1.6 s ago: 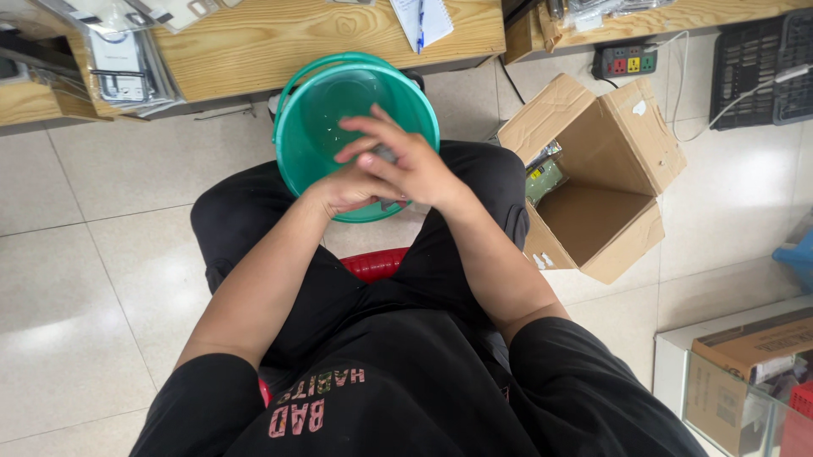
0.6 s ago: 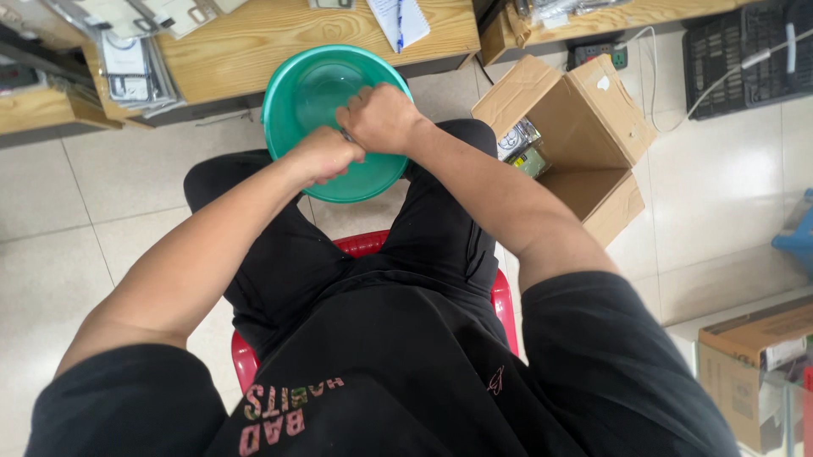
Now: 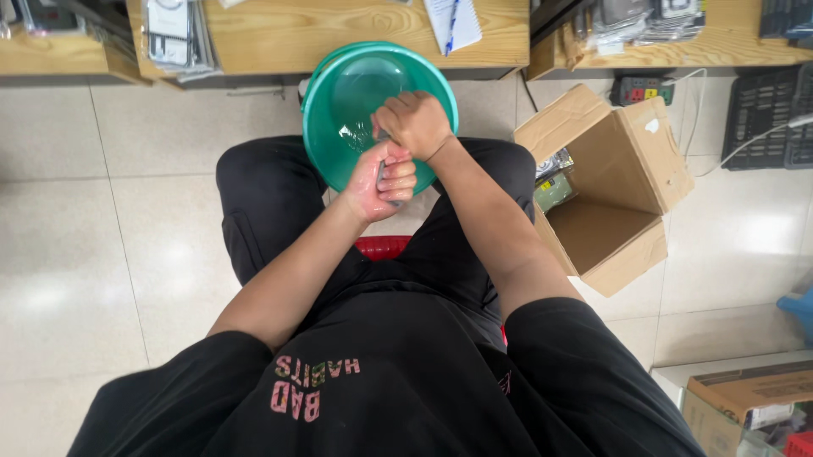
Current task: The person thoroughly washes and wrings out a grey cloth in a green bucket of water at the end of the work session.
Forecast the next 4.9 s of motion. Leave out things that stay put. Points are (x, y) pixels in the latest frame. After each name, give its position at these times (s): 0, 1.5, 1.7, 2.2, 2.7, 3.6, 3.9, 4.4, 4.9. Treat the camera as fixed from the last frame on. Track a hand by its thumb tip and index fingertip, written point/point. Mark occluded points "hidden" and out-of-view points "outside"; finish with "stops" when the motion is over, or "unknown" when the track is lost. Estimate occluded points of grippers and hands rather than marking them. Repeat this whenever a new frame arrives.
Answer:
grey cloth: (384, 150) (379, 126) (364, 130) (374, 149) (368, 181) (397, 147) (437, 142) (394, 137) (416, 120)
left hand: (410, 156)/(389, 166) (371, 106)/(363, 104) (365, 111)/(359, 116) (332, 129)/(334, 133) (249, 99)/(256, 121) (355, 135)/(391, 123) (403, 151)/(459, 130) (382, 147)/(417, 126) (360, 134)/(373, 106)
right hand: (369, 129)/(387, 129) (374, 133)/(387, 99) (367, 154)/(379, 119) (420, 147)/(404, 129) (447, 174)/(440, 142) (372, 224)/(388, 213) (501, 115)/(436, 114) (421, 123)/(408, 150) (472, 100)/(472, 91)

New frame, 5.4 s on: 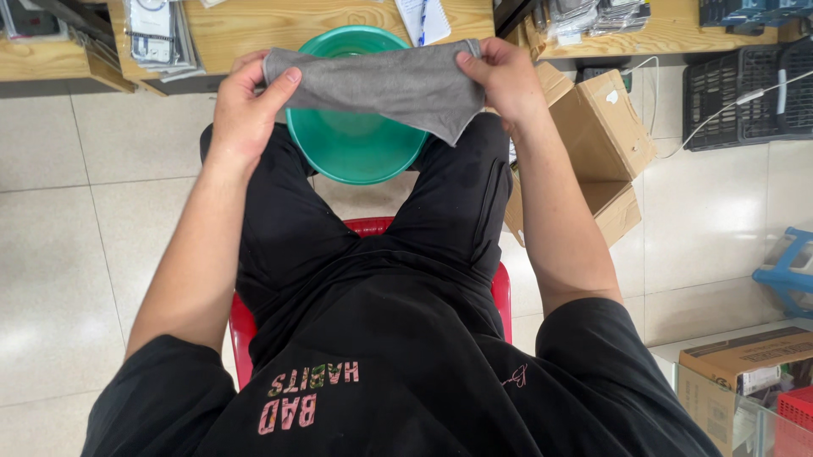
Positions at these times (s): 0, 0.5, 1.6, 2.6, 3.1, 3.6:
grey cloth: (379, 85) (375, 86) (362, 73) (373, 62) (375, 123) (356, 120)
left hand: (298, 81)/(299, 77) (281, 81)/(280, 90) (250, 48)/(253, 63) (269, 39)/(256, 49) (418, 100)/(413, 101) (387, 82)/(395, 78)
right hand: (462, 63)/(463, 67) (485, 54)/(480, 39) (478, 44)/(484, 71) (497, 57)/(487, 67) (317, 179)/(306, 160) (415, 95)/(409, 100)

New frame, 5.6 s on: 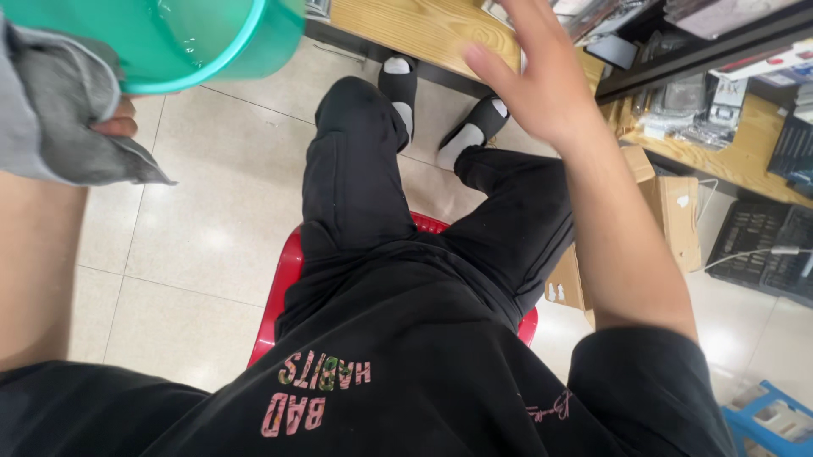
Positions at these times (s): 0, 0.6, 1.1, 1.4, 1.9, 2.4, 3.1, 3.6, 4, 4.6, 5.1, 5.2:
grey cloth: (57, 112) (184, 157) (200, 181) (208, 138) (426, 155) (452, 194) (513, 219) (499, 192) (441, 182) (403, 199) (400, 175) (408, 178)
green plastic bucket: (159, 28) (166, 74) (198, 97) (203, 114) stops
left hand: (74, 22)/(105, 61) (159, 134)/(183, 147) (242, 177)/(216, 174) (263, 149)/(250, 123) (481, 150)/(468, 149) (420, 136)/(426, 130) (467, 158)/(467, 118) (469, 158)/(471, 153) (476, 147)/(485, 149) (411, 117)/(420, 131) (408, 117)/(420, 131) (393, 106)/(406, 117)
right hand: (472, 54)/outside (599, 293)/(607, 291) (576, 275)/(591, 266) (546, 229)/(555, 214) (459, 183)/(470, 161) (506, 168)/(497, 169) (553, 197)/(541, 192) (600, 179)/(591, 178) (505, 197)/(518, 164) (442, 250)/(438, 223) (430, 219)/(433, 202) (457, 216)/(465, 206)

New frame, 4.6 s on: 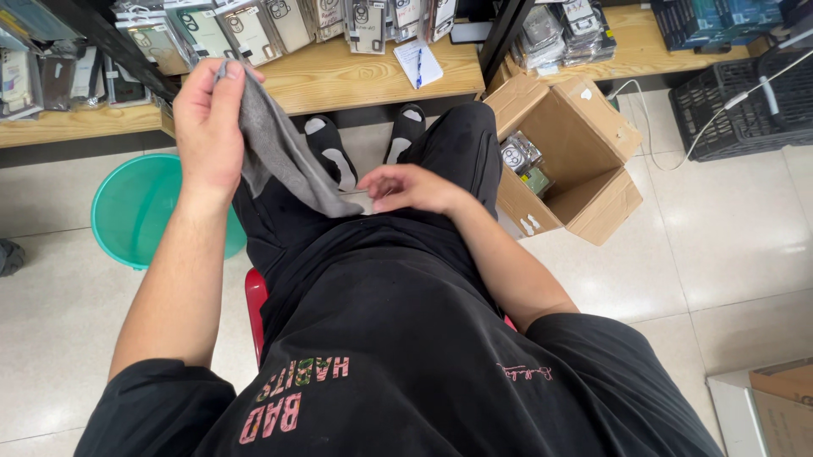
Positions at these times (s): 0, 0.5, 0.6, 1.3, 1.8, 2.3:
grey cloth: (282, 150) (287, 146) (295, 146) (357, 136) (347, 117) (355, 165)
left hand: (239, 73)/(260, 87) (230, 69)/(255, 83) (219, 68)/(242, 81) (339, 107)/(347, 105) (356, 120)/(361, 109) (351, 121)/(361, 126)
right hand: (379, 213)/(363, 192) (354, 191)/(351, 177) (372, 176)/(376, 166) (373, 112)/(374, 103) (357, 145)/(354, 126) (390, 163)/(391, 144)

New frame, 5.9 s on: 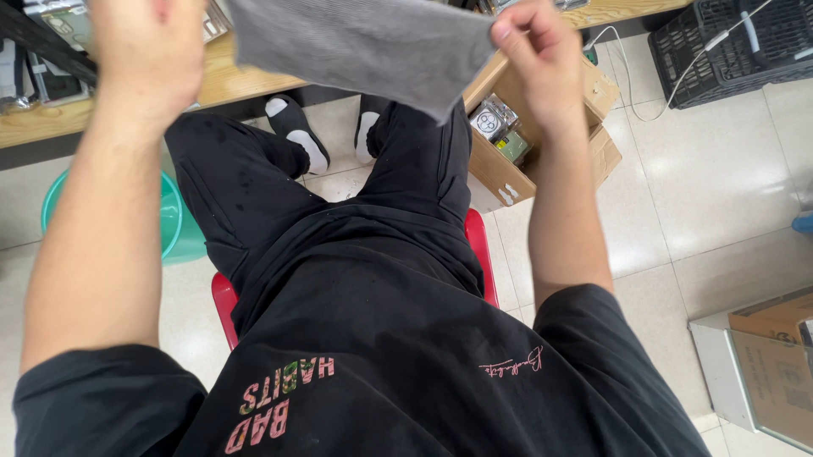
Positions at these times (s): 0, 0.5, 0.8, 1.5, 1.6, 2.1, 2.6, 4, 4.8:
grey cloth: (360, 44) (431, 121) (431, 169) (442, 92) (448, 73) (423, 175) (419, 157) (431, 149) (443, 134)
left hand: outside/(180, 25) (354, 135)/(354, 141) (364, 192)/(356, 195) (361, 49)/(356, 58) (362, 35)/(361, 41) (348, 185)/(340, 187) (367, 134)/(360, 141) (376, 160)/(384, 148) (399, 174)/(406, 167)
right hand: (500, 31)/(501, 40) (527, 154)/(532, 153) (506, 218)/(507, 213) (542, 86)/(539, 97) (555, 74)/(550, 81) (503, 199)/(500, 199) (486, 150)/(480, 156) (488, 170)/(489, 163) (482, 79)/(482, 74)

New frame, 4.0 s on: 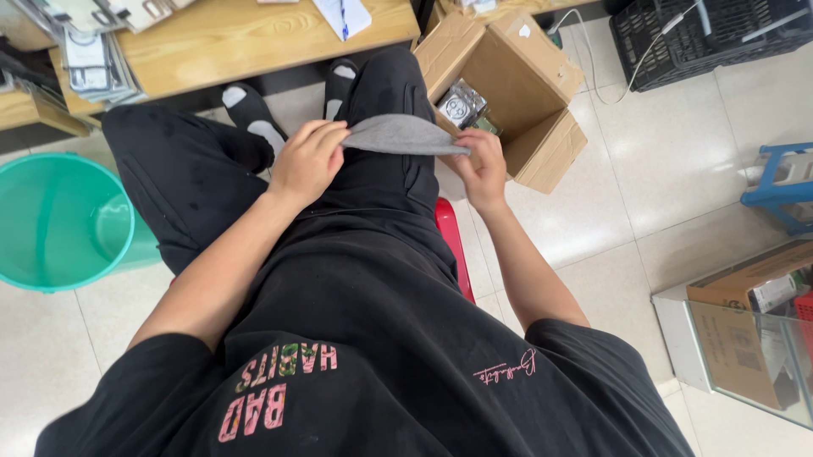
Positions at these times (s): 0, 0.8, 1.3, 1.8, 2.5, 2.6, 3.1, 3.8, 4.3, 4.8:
grey cloth: (399, 135) (410, 118) (389, 134) (390, 148) (393, 122) (394, 132) (402, 130) (396, 133) (395, 120) (389, 114)
left hand: (342, 148)/(350, 134) (366, 162)/(373, 154) (354, 143)/(372, 148) (364, 152)/(377, 138) (358, 157)/(361, 139) (368, 167)/(367, 136) (395, 137)/(397, 104) (391, 186)/(387, 156) (390, 132)/(379, 129) (387, 116)/(368, 88)
right hand: (458, 155)/(458, 148) (447, 59)/(448, 54) (354, 174)/(355, 156) (430, 108)/(418, 124) (393, 160)/(386, 148) (396, 177)/(388, 168) (393, 210)/(390, 170) (403, 190)/(402, 164) (410, 114)/(407, 106) (408, 94)/(412, 68)

